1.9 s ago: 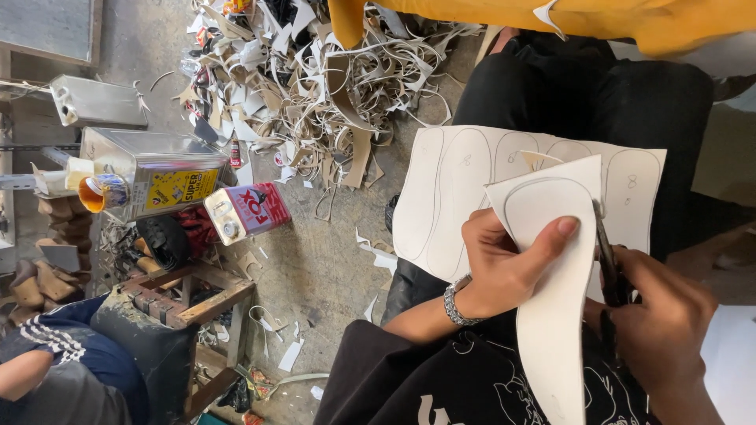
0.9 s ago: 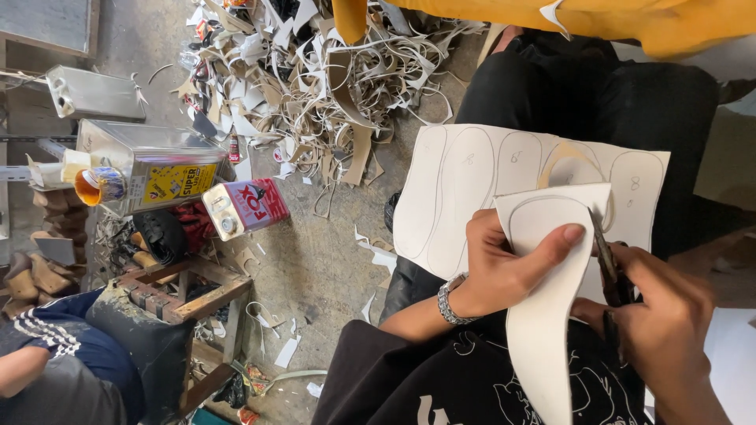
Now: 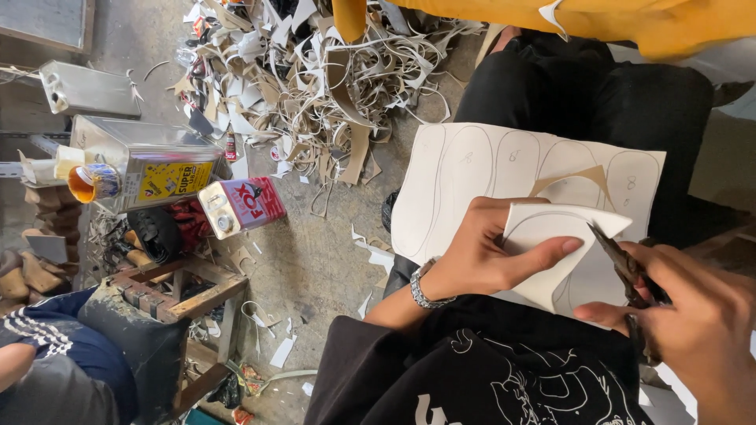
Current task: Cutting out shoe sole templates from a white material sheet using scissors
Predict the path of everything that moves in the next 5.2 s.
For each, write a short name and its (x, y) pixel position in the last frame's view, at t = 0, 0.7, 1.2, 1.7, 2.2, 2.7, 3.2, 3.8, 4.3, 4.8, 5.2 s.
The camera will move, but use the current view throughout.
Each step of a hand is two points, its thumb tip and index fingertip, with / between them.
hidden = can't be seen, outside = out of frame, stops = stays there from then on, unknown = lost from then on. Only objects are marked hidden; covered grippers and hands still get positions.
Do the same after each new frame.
black-handled metal scissors: (630, 277) (634, 278) (634, 272) (629, 275) (616, 276) (623, 283) (624, 285) (628, 288) (631, 290) (625, 288) (613, 280)
white shoe sole cutout: (549, 262) (540, 263) (521, 262) (508, 259) (500, 253) (500, 251) (483, 226) (481, 219) (475, 201) (490, 182) (482, 186)
left hand: (575, 245)/(570, 236) (572, 261)/(564, 258) (561, 258)/(532, 256) (518, 260)/(538, 251) (592, 239)/(584, 268) (583, 250)/(553, 276) (568, 261)/(567, 258) (529, 236)/(556, 248) (519, 242)/(557, 254) (546, 260)/(549, 258) (545, 237)/(543, 242)
right hand: (574, 311)/(623, 264) (578, 313)/(630, 279) (585, 306)/(637, 264) (577, 297)/(613, 258) (568, 297)/(605, 276) (573, 309)/(614, 277) (572, 311)/(612, 266) (574, 319)/(642, 299) (574, 320)/(626, 279) (572, 317)/(620, 285) (562, 305)/(597, 269)

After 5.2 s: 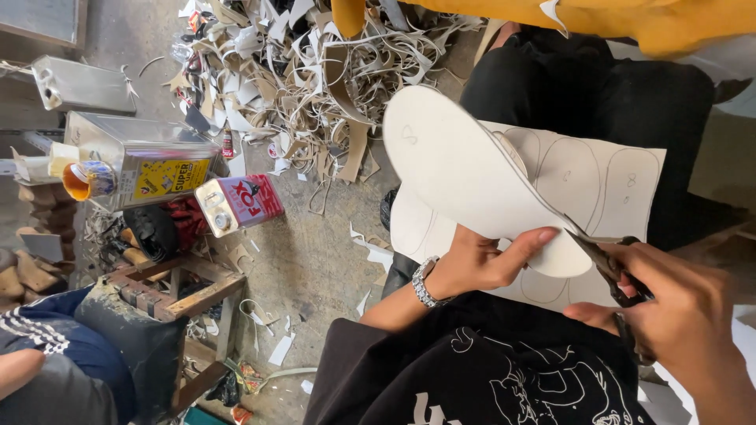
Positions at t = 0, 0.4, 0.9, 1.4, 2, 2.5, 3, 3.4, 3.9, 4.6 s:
black-handled metal scissors: (614, 279) (616, 272) (613, 270) (609, 265) (613, 264) (611, 262) (604, 263) (600, 258) (599, 255) (614, 243)
white shoe sole cutout: (483, 184) (493, 180) (514, 178) (512, 179) (530, 182) (533, 183) (535, 183) (528, 186) (529, 187) (537, 191)
left hand: (547, 235)/(545, 240) (553, 235)/(546, 243) (533, 207)/(514, 238) (541, 203)/(524, 241) (558, 210)/(532, 245) (564, 218)/(539, 250) (540, 186)/(511, 223) (544, 190)/(527, 223) (545, 198)/(532, 225) (559, 205)/(552, 206)
right hand: (563, 304)/(598, 267) (563, 300)/(607, 268) (561, 298)/(613, 280) (557, 290)/(605, 268) (561, 285)/(597, 246) (561, 278)/(595, 242) (555, 283)/(599, 259) (548, 280)/(593, 247) (545, 278)/(595, 246) (556, 265)/(608, 244)

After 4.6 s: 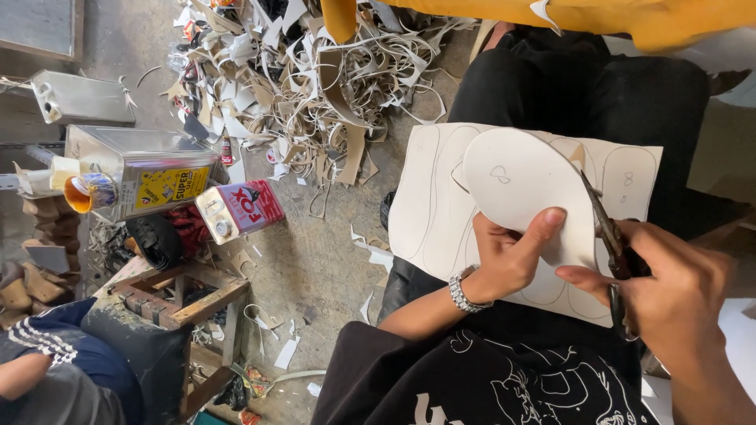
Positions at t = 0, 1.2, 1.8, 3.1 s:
black-handled metal scissors: (614, 248) (649, 228) (648, 209) (655, 199)
white shoe sole cutout: (534, 198) (591, 188) outside hidden
left hand: (556, 213)/(550, 213) (613, 196)/(571, 233) outside (356, 107)/(316, 48)
right hand: (556, 271)/(609, 249) (614, 238)/(615, 231) (685, 200)/(631, 165) (688, 186)/(631, 166)

